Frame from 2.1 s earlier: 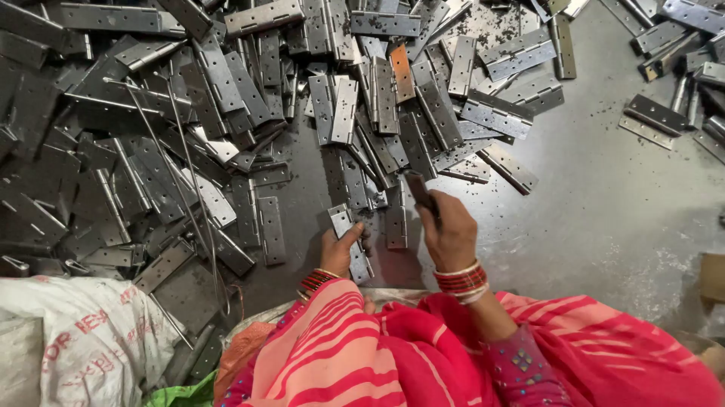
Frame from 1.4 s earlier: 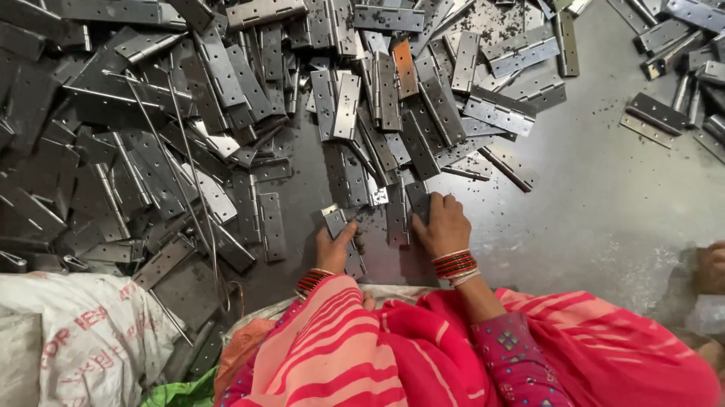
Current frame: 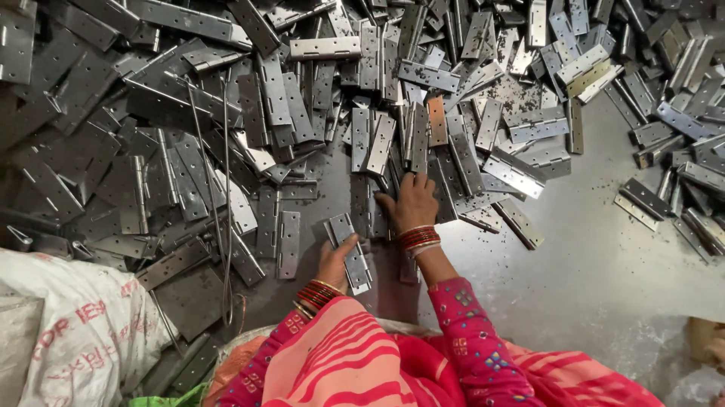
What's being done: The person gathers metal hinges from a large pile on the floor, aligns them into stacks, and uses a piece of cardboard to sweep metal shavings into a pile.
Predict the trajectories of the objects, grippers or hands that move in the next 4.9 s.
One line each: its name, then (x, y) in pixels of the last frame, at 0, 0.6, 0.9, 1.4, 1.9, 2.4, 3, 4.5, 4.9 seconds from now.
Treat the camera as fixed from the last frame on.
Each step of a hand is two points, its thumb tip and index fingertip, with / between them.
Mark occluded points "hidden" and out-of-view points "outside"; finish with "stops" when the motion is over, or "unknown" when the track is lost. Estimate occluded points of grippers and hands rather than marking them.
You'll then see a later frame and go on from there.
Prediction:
stack of steel hinges: (349, 253) (343, 255) (345, 255) (352, 256) (351, 252) (349, 255) (367, 253) (357, 262) (337, 258)
folded steel hinge: (397, 179) (407, 181) (406, 239) (406, 246) (406, 228) (403, 230) (374, 251) hidden hidden
folded steel hinge: hidden hidden hidden hidden hidden hidden (411, 228) (427, 242) hidden
left hand: (354, 237)/(355, 236) (351, 240)/(349, 237) (354, 240)/(352, 239) (357, 238)/(355, 235) (358, 242)/(357, 240) (356, 244)/(352, 240) (357, 241)/(366, 232) (348, 246)/(350, 241) (340, 249)/(350, 248)
right hand: (379, 195)/(406, 183) (408, 193)/(419, 189) (440, 224)/(438, 228) (429, 229)/(430, 231) (392, 239)/(411, 236) (418, 240)/(424, 229) (384, 252)/(389, 231) (436, 232)/(435, 219) (379, 202)/(400, 196)

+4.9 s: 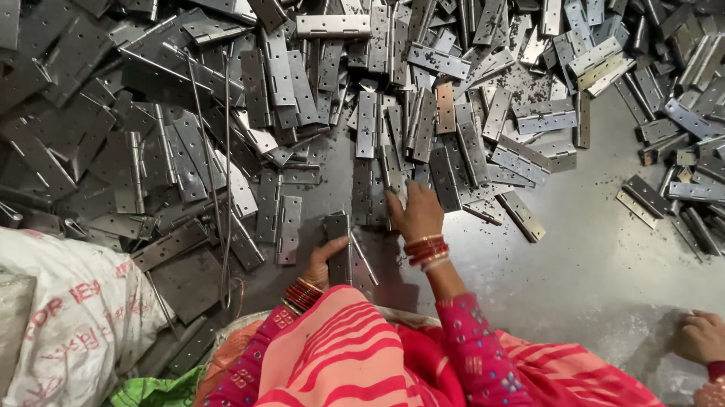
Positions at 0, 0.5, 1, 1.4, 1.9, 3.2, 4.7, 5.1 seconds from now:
stack of steel hinges: (341, 249) (341, 251) (338, 246) (346, 250) (333, 251) (363, 255) (576, 277) outside
folded steel hinge: (393, 175) (388, 173) (429, 207) (363, 256) hidden hidden hidden hidden
left hand: (344, 240)/(354, 238) (347, 243)/(349, 236) (342, 239)/(345, 240) (338, 240)/(351, 238) (333, 244)/(340, 239) (373, 281)/(363, 232) (554, 313)/(577, 274) (469, 268)/(470, 238)
right hand: (386, 193)/(408, 188) (387, 192)/(401, 188) (431, 228)/(435, 221) (368, 251)/(366, 248) (363, 220)/(385, 223) (378, 270)/(377, 235) (582, 281)/(546, 250) outside

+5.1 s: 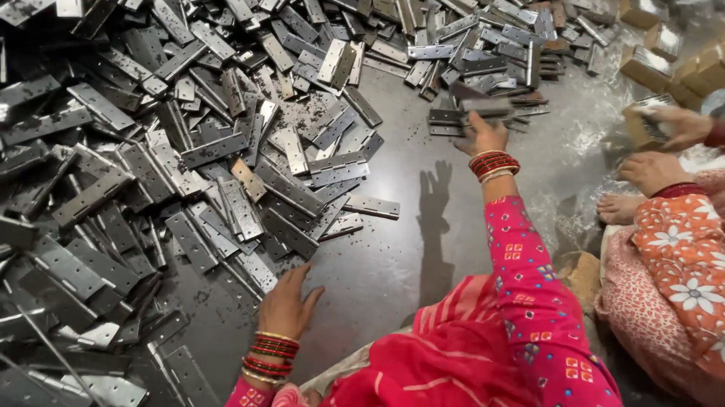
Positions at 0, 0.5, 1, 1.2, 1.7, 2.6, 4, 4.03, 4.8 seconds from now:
stack of steel hinges: hidden (349, 191) (325, 188) (318, 181) (284, 183) (269, 197) (286, 240) (293, 243) (300, 252)
left hand: (321, 290)/(307, 265) (286, 269)/(266, 257) (278, 236)/(245, 232) (264, 232)/(238, 230) (234, 189)/(191, 199) (250, 213)/(218, 209) (298, 277)/(261, 220) (300, 274)/(266, 224) (304, 289)/(271, 222)
right hand: (476, 115)/(492, 114) (336, 184)/(340, 154) (314, 199)/(326, 176) (318, 178)/(332, 179) (270, 183)/(297, 178) (265, 196)/(296, 180) (293, 264)/(295, 204) (295, 263)/(296, 212) (311, 290)/(301, 231)

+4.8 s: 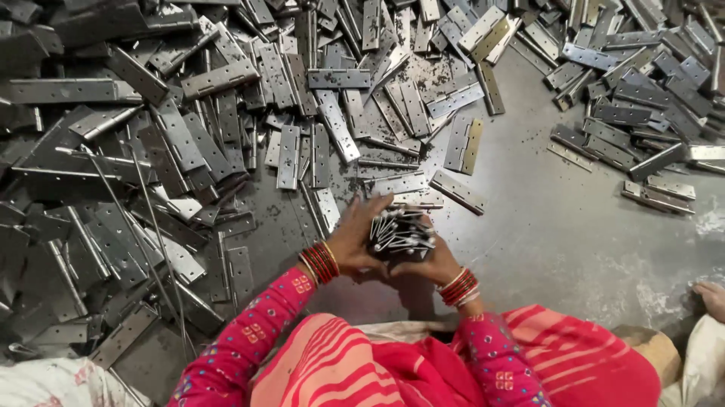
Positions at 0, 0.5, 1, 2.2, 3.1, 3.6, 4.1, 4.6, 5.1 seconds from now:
stack of steel hinges: (401, 233) (425, 221) (419, 223) (494, 234) (656, 204) hidden hidden hidden hidden
stack of steel hinges: hidden hidden hidden hidden hidden hidden (413, 188) (378, 189) (356, 163)
left hand: (390, 269)/(391, 194) (413, 242)/(416, 198) (406, 244)/(411, 209) (487, 231)/(482, 222) (422, 240)/(424, 218) (338, 228)/(305, 204) (337, 224)/(291, 203) (321, 232)/(304, 213) (328, 237)/(315, 220)
right hand: (395, 272)/(407, 212) (414, 241)/(430, 205) (408, 243)/(414, 217) (703, 303)/(672, 283) (540, 165)/(545, 164) (451, 207)/(463, 196) (424, 193)/(429, 185) (385, 210)/(394, 185) (355, 175)/(368, 172)

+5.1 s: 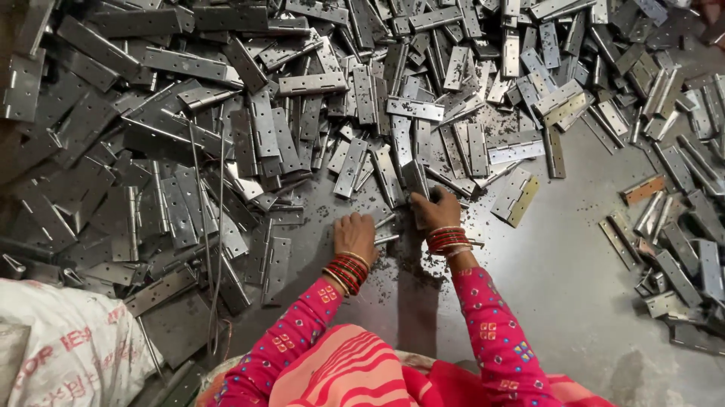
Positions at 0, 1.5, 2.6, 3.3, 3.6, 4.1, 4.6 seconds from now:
stack of steel hinges: (416, 185) (392, 165) (381, 184) (381, 190) (382, 191) (390, 177) (369, 196)
left hand: (371, 246)/(364, 226) (371, 175)/(331, 141) (378, 186)/(350, 168) (375, 197)/(344, 174) (372, 199)/(360, 175) (381, 189)/(367, 162) (353, 215)/(362, 177)
right hand: (413, 196)/(423, 197) (379, 180)/(406, 170) (379, 186)/(387, 184) (382, 197)/(389, 191) (384, 200)/(388, 191) (393, 190)/(403, 170) (361, 226)/(376, 180)

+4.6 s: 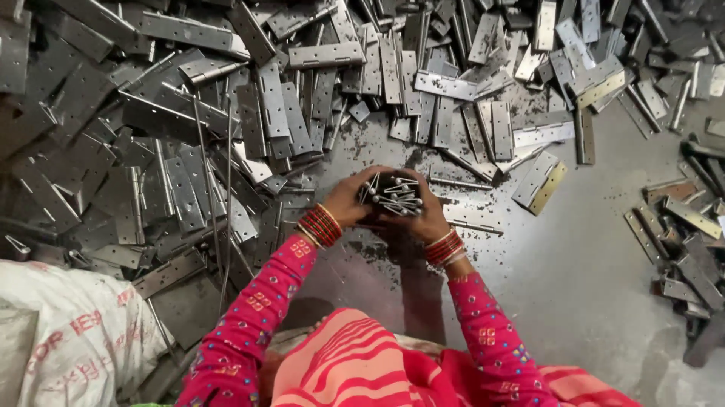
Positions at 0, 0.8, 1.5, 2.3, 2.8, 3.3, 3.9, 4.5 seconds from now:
stack of steel hinges: (393, 194) (369, 227) (357, 226) (362, 226) (375, 210) (388, 209) (673, 259) (704, 303)
dark folded steel hinge: hidden hidden hidden hidden hidden hidden (386, 229) (399, 236)
left hand: (375, 214)/(386, 174) (360, 244)/(359, 199) (350, 247)/(338, 194) (363, 245)/(344, 199) (369, 223)/(348, 188) (378, 232)/(363, 199) (447, 267)/(454, 228) (396, 240)/(394, 232)
right hand: (383, 225)/(400, 176) (355, 252)/(366, 201) (350, 254)/(357, 201) (353, 244)/(363, 201) (360, 233)/(369, 196) (396, 218)/(399, 209) outside/(708, 253) (540, 232)/(566, 225)

